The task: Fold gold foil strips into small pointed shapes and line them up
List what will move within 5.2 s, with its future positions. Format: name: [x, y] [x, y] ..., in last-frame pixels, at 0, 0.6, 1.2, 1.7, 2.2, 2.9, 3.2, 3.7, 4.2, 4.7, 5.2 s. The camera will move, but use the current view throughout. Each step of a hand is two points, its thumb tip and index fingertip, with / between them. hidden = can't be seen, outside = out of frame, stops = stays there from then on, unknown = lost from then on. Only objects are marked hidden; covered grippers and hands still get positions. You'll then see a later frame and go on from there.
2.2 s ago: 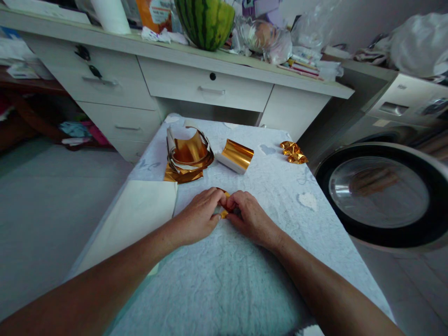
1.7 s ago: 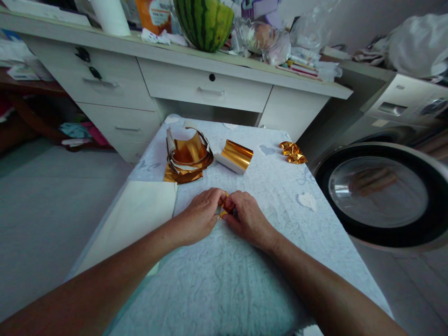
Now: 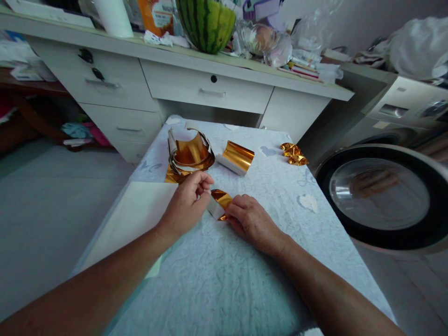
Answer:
left hand: [207, 191]/[212, 184] [211, 198]/[217, 197] [213, 200]/[220, 202] [212, 200]/[219, 201] [211, 200]/[219, 201] [216, 204]/[216, 208] [216, 214]/[218, 210] [218, 208]/[218, 213] [216, 207]/[216, 212] [220, 209]/[216, 213] [219, 205]/[214, 211]
right hand: [228, 217]/[226, 220] [228, 218]/[226, 218] [234, 214]/[234, 216] [234, 213]/[232, 215] [232, 214]/[234, 217] [242, 210]/[236, 214] [247, 207]/[241, 212] [241, 210]/[238, 213] [240, 207]/[235, 211] [239, 205]/[238, 210] [237, 203]/[237, 207]

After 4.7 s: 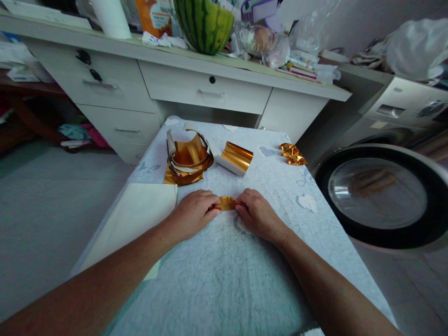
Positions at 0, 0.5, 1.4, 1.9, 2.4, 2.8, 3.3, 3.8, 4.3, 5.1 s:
left hand: [219, 210]/[215, 214] [218, 206]/[213, 212] [215, 205]/[213, 205] [220, 204]/[217, 205] [221, 200]/[217, 208] [219, 201]/[222, 202] [222, 199]/[227, 198] [225, 211]/[228, 204] [223, 201]/[214, 216] [219, 209]/[222, 213]
right hand: [238, 206]/[237, 210] [235, 203]/[236, 208] [236, 203]/[235, 202] [238, 202]/[236, 205] [242, 197]/[236, 202] [241, 199]/[236, 201] [239, 200]/[239, 201] [241, 197]/[243, 202] [238, 200]/[237, 204] [236, 203]/[231, 209]

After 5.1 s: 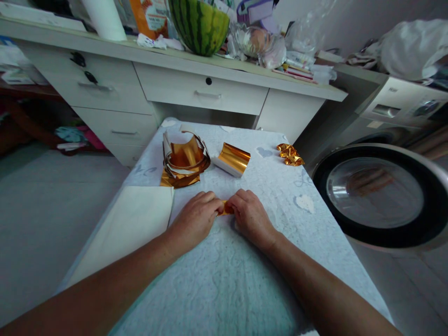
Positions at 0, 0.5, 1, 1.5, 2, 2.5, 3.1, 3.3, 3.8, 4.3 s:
left hand: [216, 211]/[220, 215] [211, 211]/[217, 213] [207, 212]/[218, 208] [206, 212]/[218, 208] [207, 213]/[218, 209] [208, 216]/[218, 210] [217, 208]/[218, 206] [217, 204]/[221, 205] [212, 205]/[218, 201] [214, 196]/[215, 199]
right hand: [233, 205]/[229, 211] [223, 210]/[228, 209] [221, 210]/[229, 206] [231, 208]/[236, 202] [242, 208]/[241, 197] [244, 207]/[242, 203] [236, 209]/[232, 207] [238, 205]/[233, 205] [242, 208]/[238, 209] [237, 215]/[237, 212]

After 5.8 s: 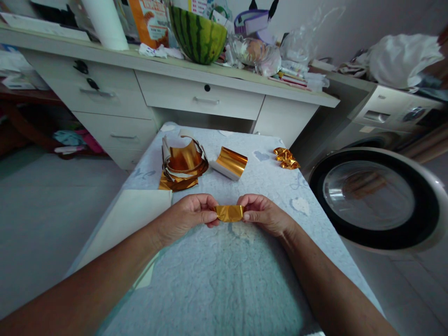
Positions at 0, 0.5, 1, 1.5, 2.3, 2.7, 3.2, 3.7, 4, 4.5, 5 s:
small folded gold foil piece: [230, 213] [229, 214] [228, 215] [229, 214] [230, 208] [226, 206] [223, 209] [221, 210] [223, 210] [226, 210] [222, 210]
left hand: [220, 216]/[217, 212] [221, 215]/[218, 212] [221, 215]/[215, 213] [223, 214]/[218, 213] [216, 212]/[223, 215] [220, 210]/[220, 207] [215, 205]/[217, 208] [214, 201]/[215, 206] [217, 204]/[218, 209] [219, 207]/[220, 213] [215, 203]/[217, 209]
right hand: [243, 219]/[241, 211] [242, 220]/[241, 214] [240, 215]/[240, 216] [238, 212]/[241, 215] [236, 202]/[239, 204] [235, 205]/[236, 204] [233, 209]/[231, 206] [232, 211]/[228, 211] [234, 209]/[230, 208] [237, 206]/[233, 207] [232, 211]/[230, 211]

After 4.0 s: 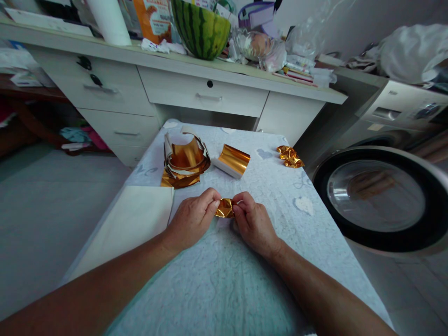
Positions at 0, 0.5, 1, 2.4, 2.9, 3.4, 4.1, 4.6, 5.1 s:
small folded gold foil piece: [225, 208] [228, 207] [223, 208] [224, 208] [225, 206] [225, 205] [246, 187] [293, 166] [295, 166]
right hand: [236, 207]/[232, 206] [238, 204]/[235, 205] [234, 209]/[231, 209] [234, 208]/[232, 206] [235, 212]/[231, 204] [237, 207]/[236, 205] [259, 189]/[258, 187] [303, 174]/[300, 172] [307, 174]/[304, 172]

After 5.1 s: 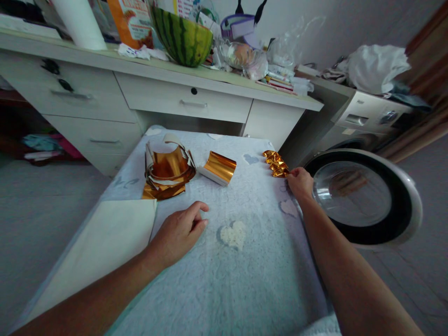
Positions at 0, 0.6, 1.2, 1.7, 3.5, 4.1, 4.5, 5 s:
gold foil sheet with white back: [219, 168] [219, 168] [219, 168] [219, 168] [210, 216] [219, 238] [213, 219] [217, 210]
left hand: [205, 220]/[209, 213] [205, 222]/[208, 216] [205, 223]/[209, 219] [205, 223]/[210, 221] [187, 197]/[188, 192] [211, 220]/[204, 213] [211, 224]/[207, 209] [198, 220]/[198, 221]
right hand: [292, 177]/[289, 175] [295, 176]/[298, 170] [230, 187]/[229, 179] [228, 185]/[224, 187] [242, 216]/[233, 219] [231, 217]/[226, 200] [235, 202]/[231, 206] [244, 195]/[243, 198]

